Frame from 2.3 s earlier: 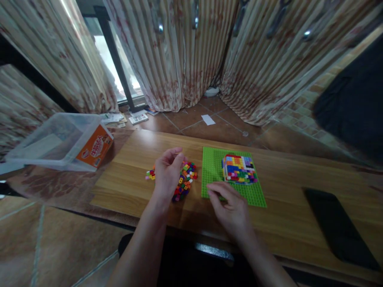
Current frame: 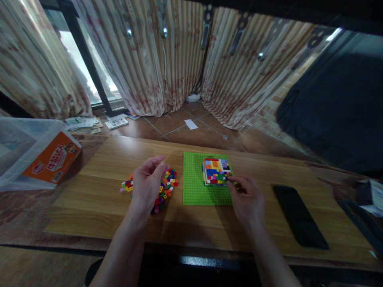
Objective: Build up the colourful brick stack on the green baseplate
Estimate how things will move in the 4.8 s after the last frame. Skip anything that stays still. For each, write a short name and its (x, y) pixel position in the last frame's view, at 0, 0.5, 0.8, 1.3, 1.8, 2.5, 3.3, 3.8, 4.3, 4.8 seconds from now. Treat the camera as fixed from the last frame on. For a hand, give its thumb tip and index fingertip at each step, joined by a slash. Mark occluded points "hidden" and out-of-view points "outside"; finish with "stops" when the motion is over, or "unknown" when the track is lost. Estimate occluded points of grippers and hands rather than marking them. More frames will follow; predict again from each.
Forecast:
small dark blue-violet brick: hidden hidden hidden hidden hidden hidden hidden hidden (156, 200) (193, 190)
left hand: (169, 161)/(165, 159) (170, 162)/(167, 159) (171, 162)/(167, 160) (172, 163)/(168, 159) (172, 164)/(168, 160) (176, 166)/(172, 161) (165, 165)/(163, 160) (154, 164)/(153, 159) (153, 165)/(153, 160) (164, 166)/(163, 162)
right hand: (230, 182)/(227, 180) (230, 181)/(228, 179) (230, 179)/(228, 179) (229, 178)/(229, 178) (234, 174)/(231, 174) (231, 174)/(230, 174) (212, 178)/(212, 165) (191, 197)/(187, 190) (160, 201)/(155, 198) (196, 192)/(190, 187)

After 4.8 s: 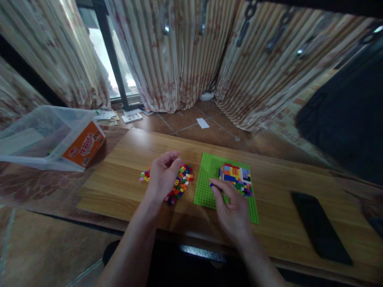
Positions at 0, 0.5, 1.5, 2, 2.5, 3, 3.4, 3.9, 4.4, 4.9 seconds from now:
small dark blue-violet brick: (211, 185) (252, 186) (245, 189) (249, 190) stops
left hand: (184, 160)/(182, 155) (218, 178)/(221, 175) (246, 212)/(248, 192) (245, 211)/(246, 190) (245, 213)/(246, 191) (244, 217)/(246, 194) (235, 202)/(240, 192) (189, 177)/(194, 176) (188, 176)/(193, 179) (190, 175)/(193, 181)
right hand: (214, 187)/(207, 182) (254, 187)/(249, 186) (247, 189)/(246, 189) (251, 188)/(251, 187) (249, 189)/(250, 188) (246, 190)/(247, 189) (250, 187)/(249, 189) (256, 182)/(253, 185) (257, 180)/(253, 183) (257, 180)/(252, 182)

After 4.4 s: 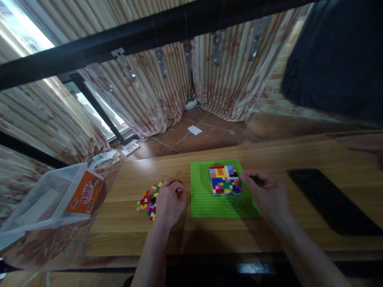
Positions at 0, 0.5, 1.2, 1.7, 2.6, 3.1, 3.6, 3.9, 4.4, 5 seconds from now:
small orange brick: (179, 191) (180, 192) (188, 190) (216, 193) (231, 189) stops
left hand: (180, 192)/(185, 193) (181, 190)/(186, 195) (189, 191)/(189, 190) (219, 196)/(214, 192) (235, 209)/(236, 194) (236, 209)/(236, 192) (236, 209)/(237, 193) (237, 210)/(239, 194) (236, 209)/(236, 193) (236, 208)/(236, 193)
right hand: (241, 175)/(241, 178) (242, 175)/(240, 177) (238, 178)/(235, 179) (219, 197)/(213, 195) (232, 189)/(231, 190) (235, 186)/(234, 183) stops

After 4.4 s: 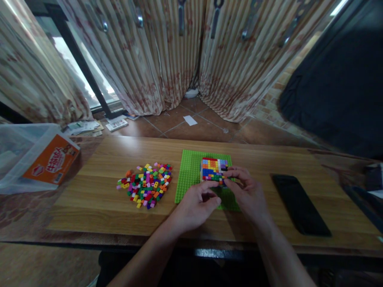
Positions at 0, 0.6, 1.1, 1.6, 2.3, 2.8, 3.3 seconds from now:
left hand: (222, 200)/(224, 186) (221, 200)/(224, 186) (222, 202)/(225, 186) (214, 195)/(218, 186) (108, 197)/(117, 187) (124, 189)/(130, 186) (161, 191)/(158, 190)

